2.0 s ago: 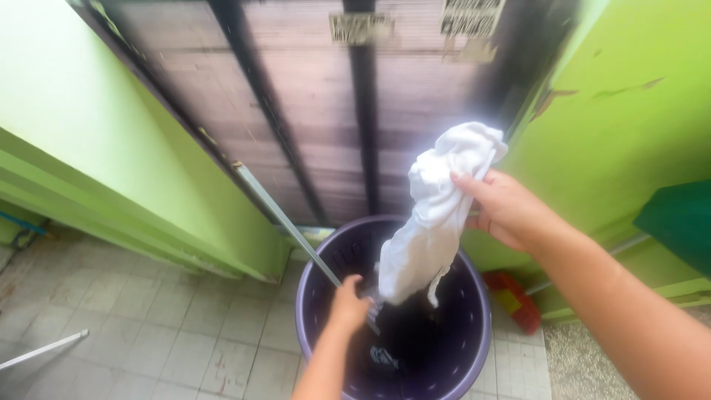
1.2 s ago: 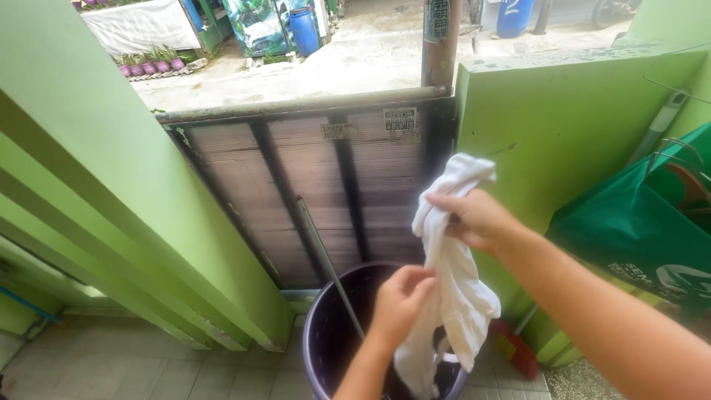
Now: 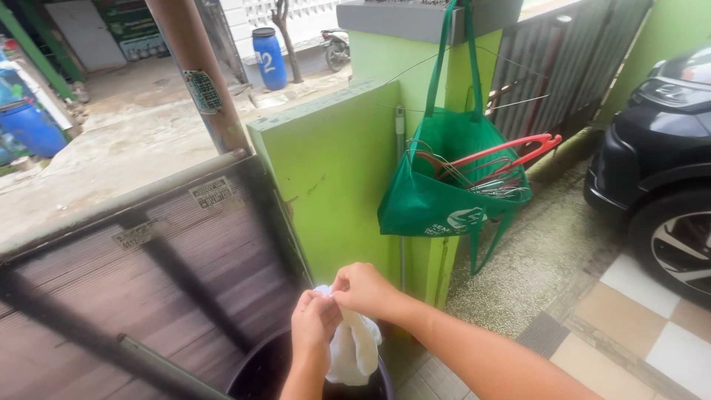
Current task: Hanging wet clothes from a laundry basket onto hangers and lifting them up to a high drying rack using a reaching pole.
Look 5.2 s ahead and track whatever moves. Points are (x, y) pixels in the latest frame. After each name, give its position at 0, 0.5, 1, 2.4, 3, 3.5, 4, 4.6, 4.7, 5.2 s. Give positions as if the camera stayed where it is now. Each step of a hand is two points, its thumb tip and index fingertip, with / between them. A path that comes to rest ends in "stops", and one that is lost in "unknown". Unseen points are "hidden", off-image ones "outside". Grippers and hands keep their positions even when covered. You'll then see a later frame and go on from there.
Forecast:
white tank top: (353, 342) (332, 358) (332, 329) (301, 287) (307, 289) (302, 327) (310, 386) (351, 333) (343, 327) (310, 321)
left hand: (325, 297)/(325, 299) (310, 295)/(314, 305) (331, 317)/(333, 325) (251, 248)/(254, 232) (261, 277)/(276, 277) (220, 253)/(263, 257) (250, 379)/(254, 379) (305, 324)/(302, 327) (270, 326)/(265, 328) (203, 303)/(226, 306)
right hand: (335, 295)/(336, 292) (325, 279)/(324, 281) (322, 256)/(319, 258) (267, 340)/(259, 339) (293, 324)/(283, 314) (304, 315)/(294, 298) (314, 323)/(307, 329) (353, 285)/(337, 280) (374, 251)/(365, 248) (393, 251)/(394, 247)

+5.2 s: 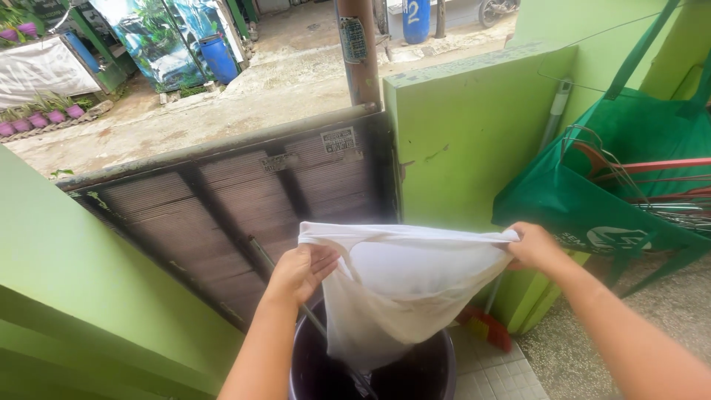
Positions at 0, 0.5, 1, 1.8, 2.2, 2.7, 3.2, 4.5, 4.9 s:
white tank top: (394, 283) (386, 291) (414, 322) (497, 285) (487, 292) (451, 307) (368, 322) (412, 302) (412, 320)
red plastic hanger: (661, 172) (661, 172) (661, 172) (696, 156) outside (641, 215) (496, 266) (417, 205) (400, 228)
left hand: (307, 237)/(324, 245) (278, 233)/(293, 243) (349, 248)/(326, 223) (499, 222)/(487, 217) (481, 209)/(472, 203) (399, 191)/(395, 186) (305, 217)/(300, 219) (414, 333)/(408, 329) (418, 331)/(415, 330)
right hand: (500, 241)/(502, 237) (500, 202)/(500, 210) (500, 199)/(502, 193) (611, 162)/(610, 159) outside (584, 172)/(557, 196) (460, 237)/(445, 258) (399, 155)/(386, 163) (380, 181)/(369, 192)

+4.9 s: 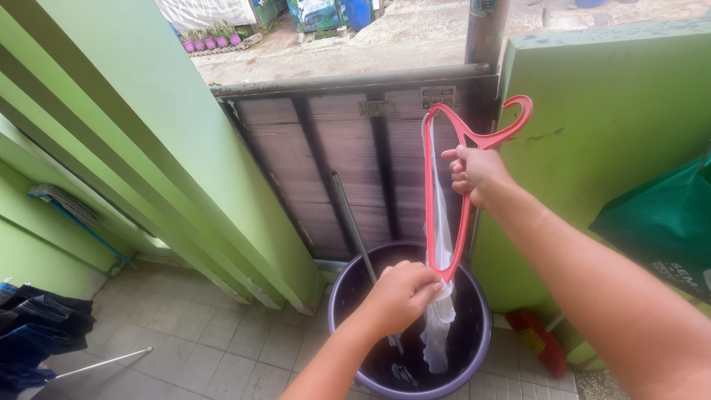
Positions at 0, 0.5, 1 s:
white tank top: (440, 283) (390, 256) (361, 287)
red plastic hanger: (453, 187) (370, 182) (344, 256)
left hand: (439, 289)/(437, 289) (338, 205)/(317, 181) (325, 262)/(321, 269)
right hand: (460, 147)/(446, 155) (373, 181)/(375, 188) (356, 231)/(359, 237)

